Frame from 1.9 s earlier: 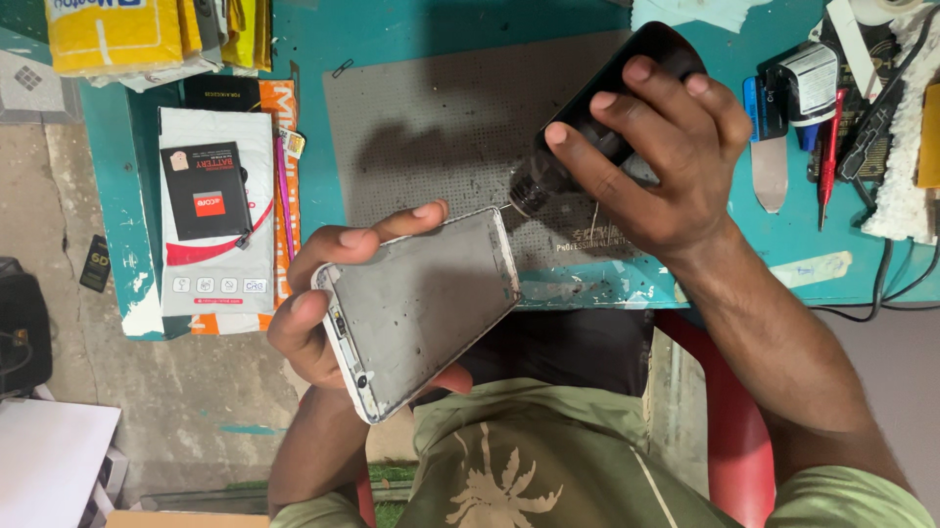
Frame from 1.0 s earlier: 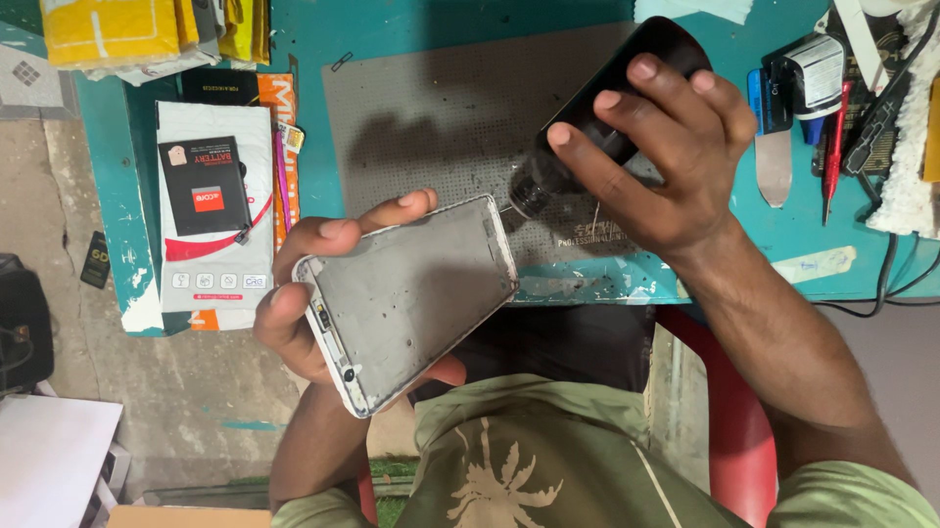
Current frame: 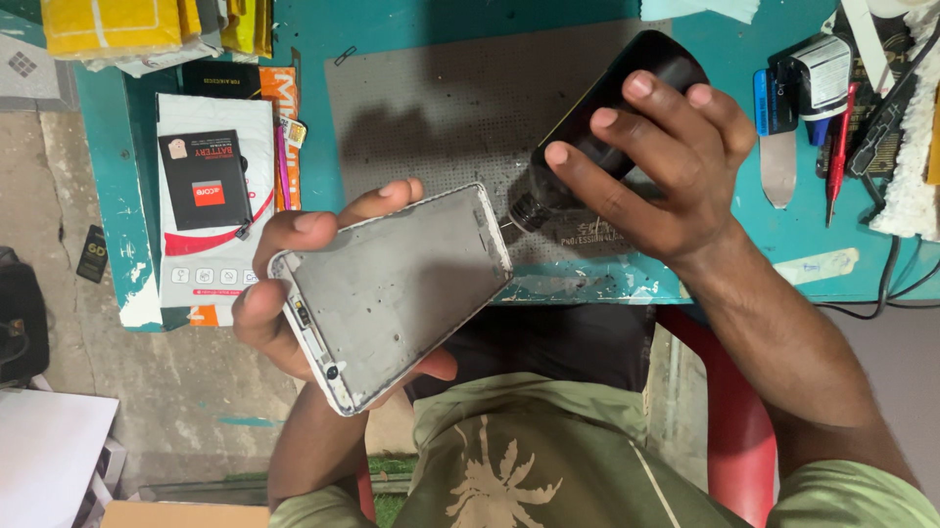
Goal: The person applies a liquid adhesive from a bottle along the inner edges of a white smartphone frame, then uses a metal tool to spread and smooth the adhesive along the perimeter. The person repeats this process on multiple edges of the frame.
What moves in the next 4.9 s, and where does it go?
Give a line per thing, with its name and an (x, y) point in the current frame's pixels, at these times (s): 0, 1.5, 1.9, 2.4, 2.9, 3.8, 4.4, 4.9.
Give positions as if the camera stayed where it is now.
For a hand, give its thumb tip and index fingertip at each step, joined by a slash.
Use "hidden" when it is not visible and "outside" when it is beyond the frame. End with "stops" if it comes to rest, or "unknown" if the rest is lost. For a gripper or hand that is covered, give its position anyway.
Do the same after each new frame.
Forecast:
white smartphone frame: (392, 293) (363, 281) (356, 277) (358, 279) (354, 279) (379, 281) (430, 193) (443, 193)
black adhesive bottle: (611, 125) (600, 140) (598, 141) (595, 143) (593, 143) (677, 85) outside (828, 2)
left hand: (262, 296)/(314, 244) (207, 290)/(264, 241) (201, 290)/(253, 235) (200, 296)/(249, 244) (201, 301)/(247, 251) (268, 297)/(295, 218) (478, 261)/(366, 148) (486, 253)/(391, 143)
right hand: (573, 146)/(547, 159) (564, 155)/(540, 177) (565, 157)/(542, 178) (561, 158)/(537, 180) (562, 160)/(537, 183) (622, 103)/(670, 48) outside unknown

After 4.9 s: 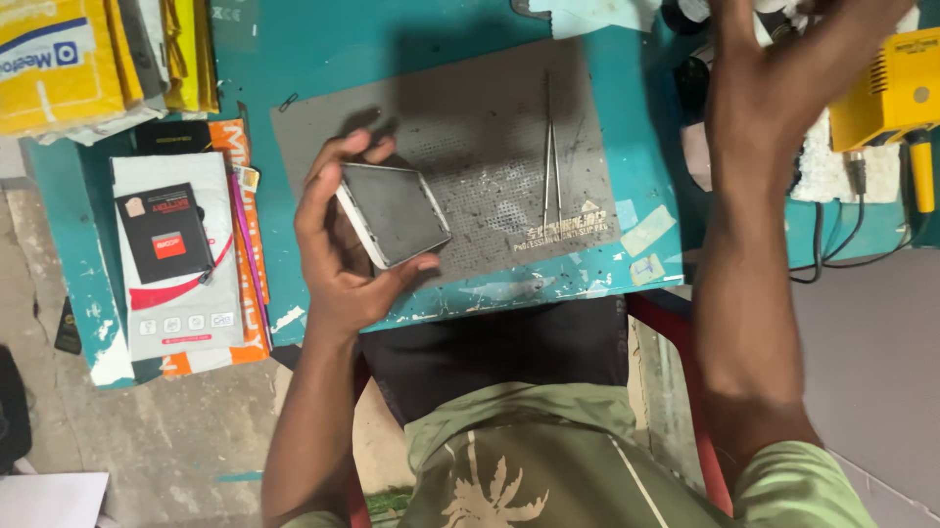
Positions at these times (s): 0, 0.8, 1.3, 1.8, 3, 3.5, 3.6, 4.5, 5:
white smartphone frame: (391, 214) (391, 225) (384, 195) (381, 192) (393, 205) (396, 215) stops
metal tweezers: (551, 151) (611, 135) (506, 92) (468, 89) (467, 94) (492, 135) (488, 127) (499, 168) (481, 150)
left hand: (443, 266)/(333, 174) (444, 280)/(328, 186) (426, 257)/(303, 145) (425, 254)/(301, 142) (436, 269)/(319, 160) (449, 276)/(341, 177) stops

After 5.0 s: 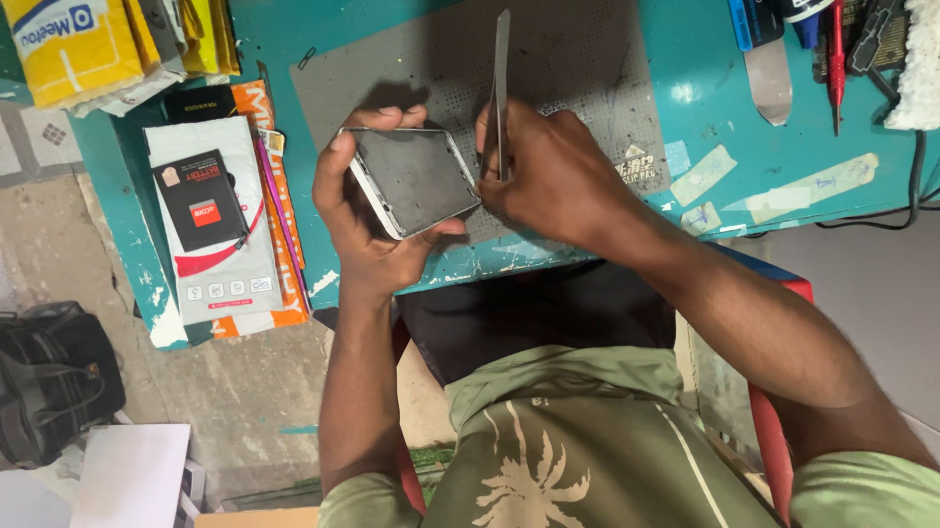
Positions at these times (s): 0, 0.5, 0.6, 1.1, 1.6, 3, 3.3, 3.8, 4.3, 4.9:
white smartphone frame: (413, 180) (410, 180) (409, 177) (379, 250) (364, 338) (382, 298) (382, 203) (391, 186) (435, 200) (448, 211)
metal tweezers: (498, 100) (524, 110) (554, 106) (578, 98) (545, 114) (535, 107) (535, 107) (581, 100) (580, 115) (546, 113)
left hand: (473, 235)/(348, 139) (472, 234)/(345, 139) (468, 232)/(342, 137) (345, 331)/(328, 241) (355, 404)/(330, 341) (446, 365)/(354, 291) (458, 256)/(321, 213) (459, 230)/(333, 157) (475, 248)/(415, 197) (475, 257)/(443, 226)
right hand: (484, 183)/(489, 145) (490, 184)/(504, 152) (491, 168)/(511, 141) (518, 174)/(537, 137) (548, 165)/(578, 130) (538, 216)/(541, 188) (552, 172)/(595, 140) (555, 177)/(565, 125) (520, 172)/(528, 135) (489, 172)/(510, 148)

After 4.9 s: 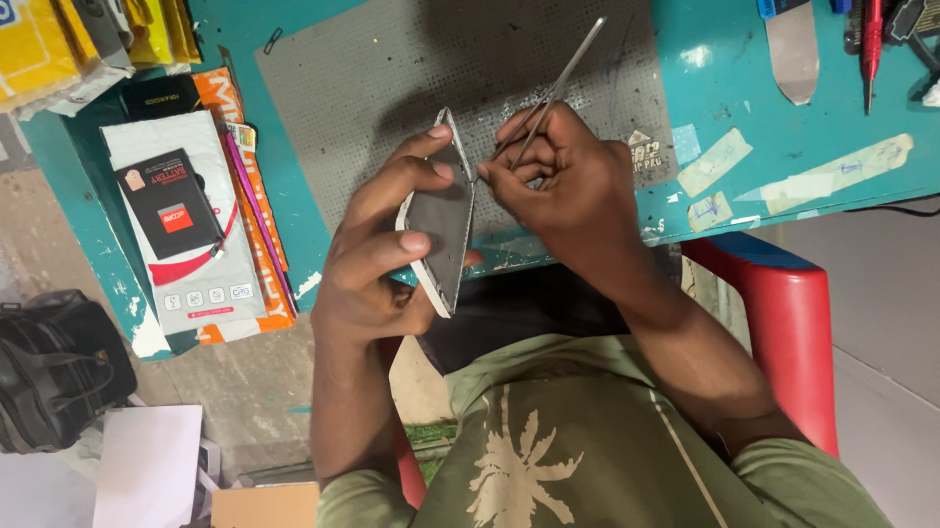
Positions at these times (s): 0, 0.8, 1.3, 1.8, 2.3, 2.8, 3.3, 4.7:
white smartphone frame: (438, 217) (443, 220) (445, 220) (444, 220) (437, 218) (406, 203) (393, 200) (409, 198)
metal tweezers: (545, 100) (536, 93) (537, 82) (538, 87) (540, 87) (551, 105) (542, 103) (543, 105)
left hand: (470, 260)/(430, 239) (486, 266)/(432, 248) (490, 264)/(433, 256) (490, 263)/(435, 255) (485, 264)/(425, 253) (469, 263)/(359, 214) (462, 251)/(329, 200) (471, 245)/(366, 210)
right hand: (484, 166)/(505, 141) (485, 167)/(500, 142) (482, 161)/(498, 138) (485, 171)/(496, 141) (490, 172)/(499, 140) (486, 168)/(514, 125) (479, 165)/(509, 121) (479, 159)/(511, 117)

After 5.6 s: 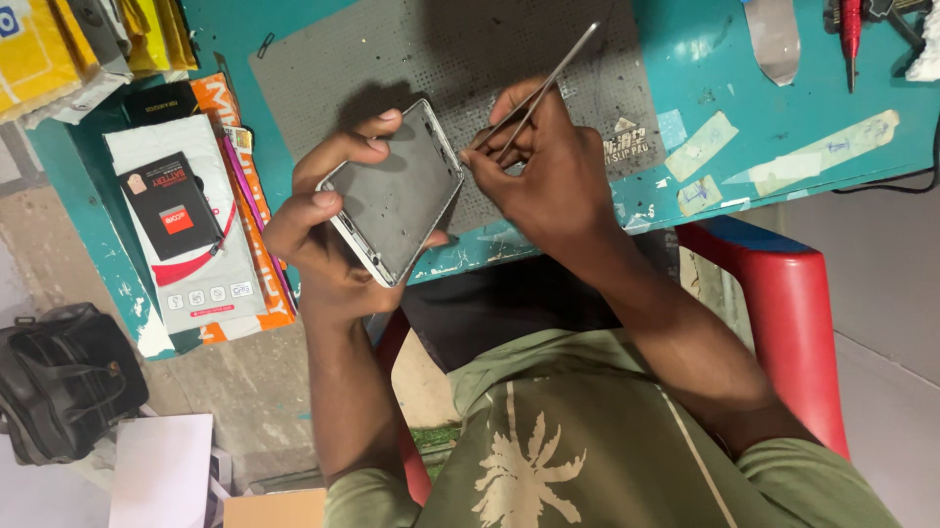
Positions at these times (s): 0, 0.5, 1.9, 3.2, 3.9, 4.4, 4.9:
white smartphone frame: (392, 192) (374, 186) (210, 257) outside (129, 333) (316, 210) (331, 201)
metal tweezers: (535, 97) (507, 73) (550, 109) stops
left hand: (460, 239)/(338, 197) (451, 233)/(301, 178) (118, 301)/(155, 181) outside (33, 392)/(34, 264) (233, 218)/(258, 116) (257, 202)/(287, 116)
right hand: (467, 153)/(501, 112) (456, 138)/(484, 92) outside (791, 28)/outside (818, 32)/outside (798, 23)/outside (794, 25)/outside

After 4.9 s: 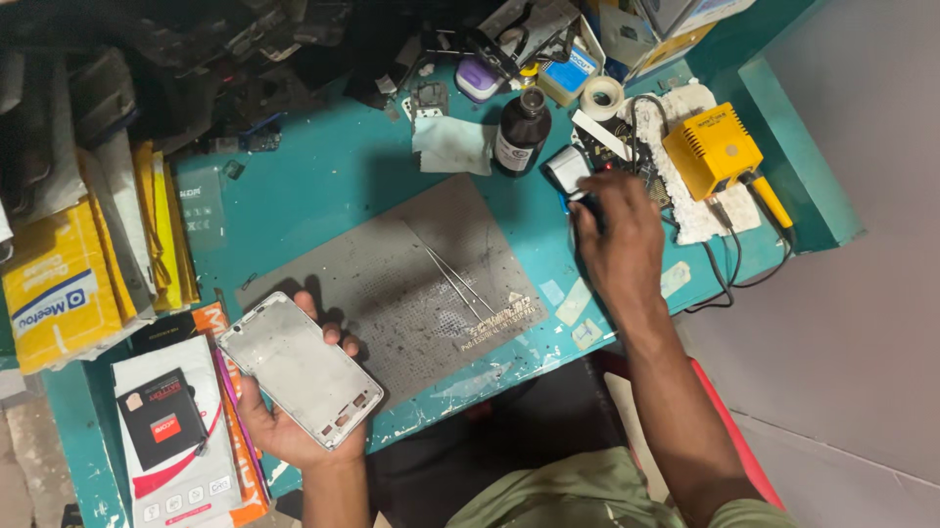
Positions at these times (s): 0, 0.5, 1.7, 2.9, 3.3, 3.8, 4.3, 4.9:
white smartphone frame: (300, 370) (301, 366) (323, 382) (328, 392) stops
left hand: (240, 380)/(265, 313) (244, 375)/(272, 317) (262, 384)/(296, 316) (266, 389)/(295, 328) (269, 387)/(301, 324) (268, 388)/(296, 325) stops
right hand: (572, 210)/(583, 181) (640, 215)/(659, 198) (641, 222)/(645, 207) (645, 220)/(652, 207) (644, 217)/(652, 202) (641, 216)/(645, 202) (651, 222)/(648, 210) (656, 220)/(654, 202)

